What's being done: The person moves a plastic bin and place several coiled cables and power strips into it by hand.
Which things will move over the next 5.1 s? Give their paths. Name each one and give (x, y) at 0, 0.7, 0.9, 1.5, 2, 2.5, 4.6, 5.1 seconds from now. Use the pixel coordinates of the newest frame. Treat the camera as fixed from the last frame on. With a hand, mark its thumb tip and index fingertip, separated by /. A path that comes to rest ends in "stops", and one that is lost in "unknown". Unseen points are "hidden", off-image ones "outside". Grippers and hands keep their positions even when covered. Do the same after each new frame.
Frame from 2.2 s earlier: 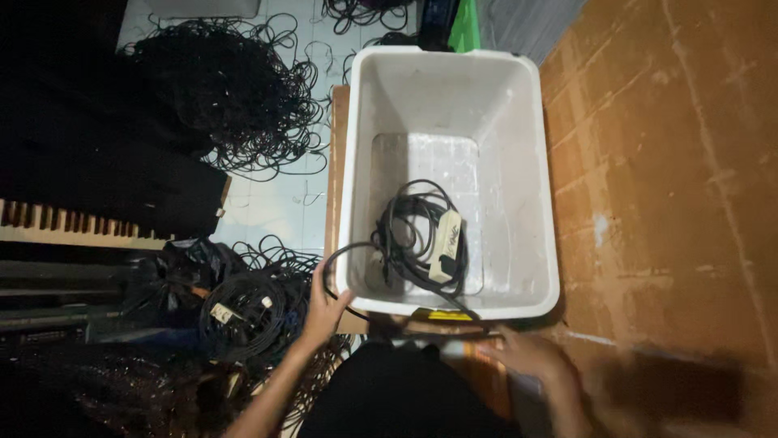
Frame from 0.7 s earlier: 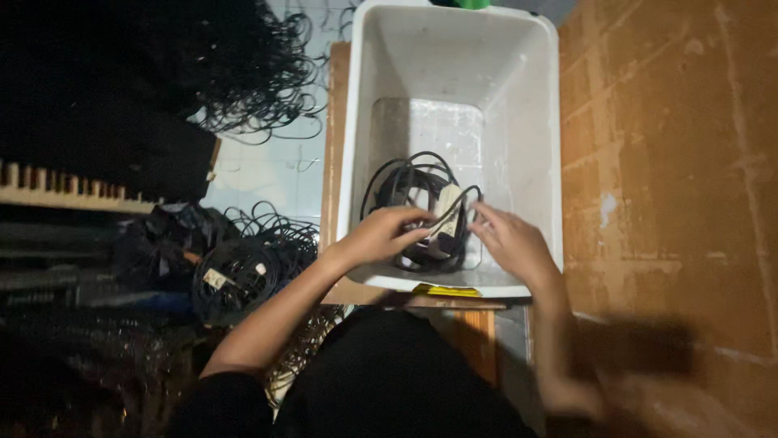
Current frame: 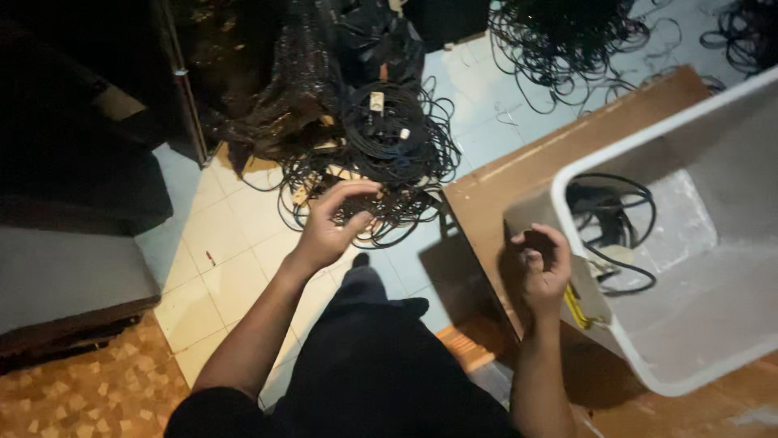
short black power cable: hidden hidden hidden hidden hidden (344, 131) (312, 102) (331, 117)
left hand: (368, 214)/(374, 193) (165, 162)/(171, 145) (196, 138)/(203, 122) (311, 147)/(313, 145) (281, 177)/(284, 173) (306, 135)/(316, 101) outside/(324, 27) (283, 131)/(286, 147)
right hand: (532, 251)/(536, 229) (336, 176)/(336, 167) (346, 160)/(345, 155) (367, 115)/(378, 117) (371, 108)/(392, 102) (341, 141)/(344, 143) (284, 151)/(288, 139) (357, 132)/(352, 113)

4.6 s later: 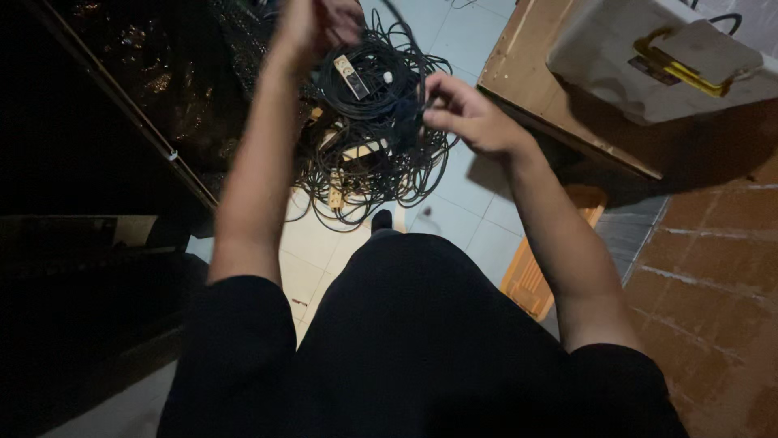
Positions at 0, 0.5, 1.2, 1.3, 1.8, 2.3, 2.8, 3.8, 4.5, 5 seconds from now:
short black power cable: (411, 55) (470, 36) (463, 98) (455, 94) (459, 32) (438, 26) (458, 60) (455, 77) (463, 101) (497, 116)
left hand: outside (448, 77)/(443, 99) (442, 106)/(433, 55) (462, 110)/(456, 99) (409, 7)/outside outside/(393, 27) (431, 28)/(436, 36) (456, 85)/(454, 55) (455, 100)/(470, 112) (494, 109)/(491, 115)
right hand: (426, 114)/(419, 102) (496, 34)/(466, 28) (447, 108)/(453, 111) (467, 95)/(469, 95) (478, 69)/(463, 66) (423, 106)/(437, 83) (473, 87)/(463, 72) (486, 144)/(474, 125) (479, 88)/(467, 87) (528, 95)/(526, 90)

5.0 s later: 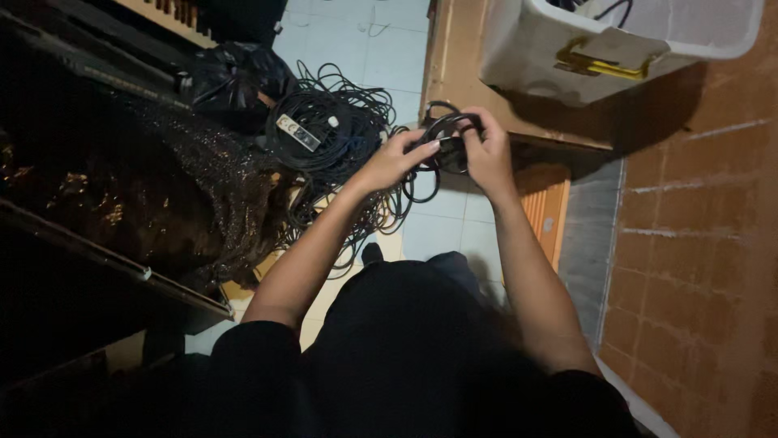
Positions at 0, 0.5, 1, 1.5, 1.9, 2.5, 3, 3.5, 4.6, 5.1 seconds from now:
short black power cable: (445, 144) (498, 118) (559, 31) (532, 51) outside stops
large coiled extension cord with power strip and blue tie: (309, 130) (309, 130) (309, 130) (309, 130) (309, 130) (309, 130) (309, 130) (309, 130) (306, 146) (293, 136)
left hand: (437, 147)/(437, 149) (539, 114)/(524, 98) outside outside (569, 19)/(570, 1) (398, 213)/(397, 203) (256, 287)/(253, 276) (215, 255)/(209, 247) (294, 226)/(294, 226) (271, 225)/(273, 222)
right hand: (464, 124)/(460, 119) (577, 66)/(570, 67) outside (636, 2)/outside outside (452, 86)/(444, 102) (322, 183)/(322, 192) (275, 194)/(278, 195) (290, 169)/(283, 148) (269, 117)/(273, 112)

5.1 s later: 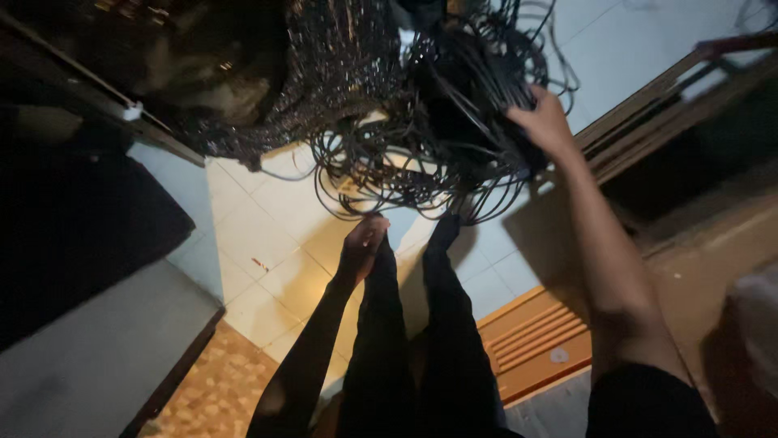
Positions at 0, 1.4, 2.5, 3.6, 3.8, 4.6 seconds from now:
large coiled extension cord with power strip and blue tie: (480, 91) (437, 185) (563, 216) outside outside outside
left hand: (382, 230)/(385, 224) outside (611, 429)/(623, 375) unknown
right hand: (509, 111)/(514, 97) (560, 290)/(530, 282) outside outside outside outside

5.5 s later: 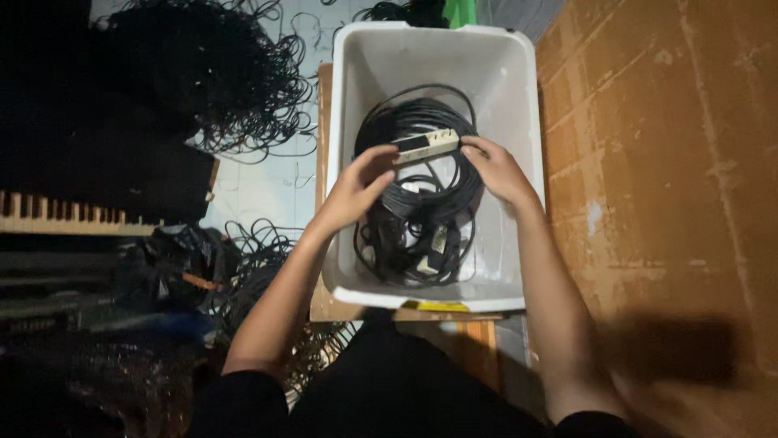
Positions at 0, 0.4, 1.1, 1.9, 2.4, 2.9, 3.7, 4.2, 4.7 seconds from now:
large coiled extension cord with power strip and blue tie: (419, 156) (410, 129) (410, 129) hidden hidden hidden hidden hidden hidden
long black cable: hidden hidden hidden hidden hidden hidden outside (131, 416) outside
left hand: (390, 176)/(395, 151) (333, 337)/(336, 319) outside outside outside outside outside outside outside
right hand: (468, 152)/(463, 143) (436, 274)/(424, 263) outside (175, 436)/(177, 435) (208, 390)/(217, 385) (200, 356)/(211, 347) (197, 411)/(188, 421) outside outside

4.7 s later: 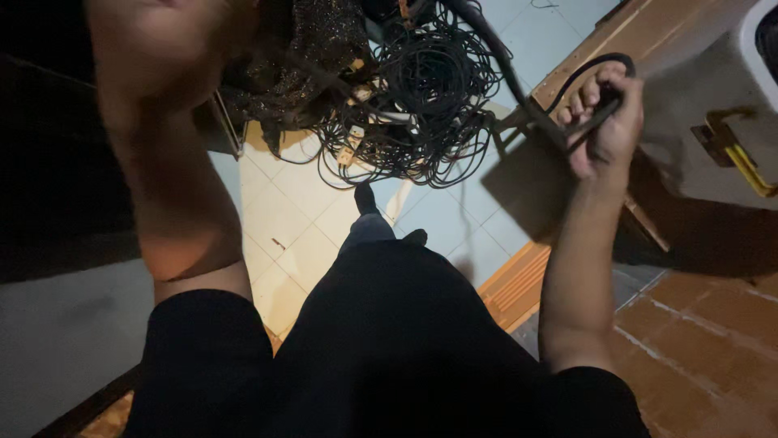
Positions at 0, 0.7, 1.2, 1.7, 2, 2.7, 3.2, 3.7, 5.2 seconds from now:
long black cable: (529, 103) (505, 135) (423, 110) (416, 62) (446, 87) (392, 80) (394, 88) (391, 124) (387, 94)
left hand: (282, 30)/(269, 22) (442, 180)/(444, 169) (370, 84)/(347, 116) (382, 52)/(407, 41) (425, 138)/(424, 149) (325, 49)/(365, 31) (229, 12)/outside (441, 191)/(442, 184) (366, 99)/(403, 105)
right hand: (626, 73)/(609, 82) (606, 77)/(551, 63) (520, 92)/(463, 83) (465, 99)/(442, 118) (483, 59)/(450, 73) (413, 104)/(416, 114) (437, 143)/(441, 158) (406, 129)/(410, 152) (413, 148)/(412, 151)

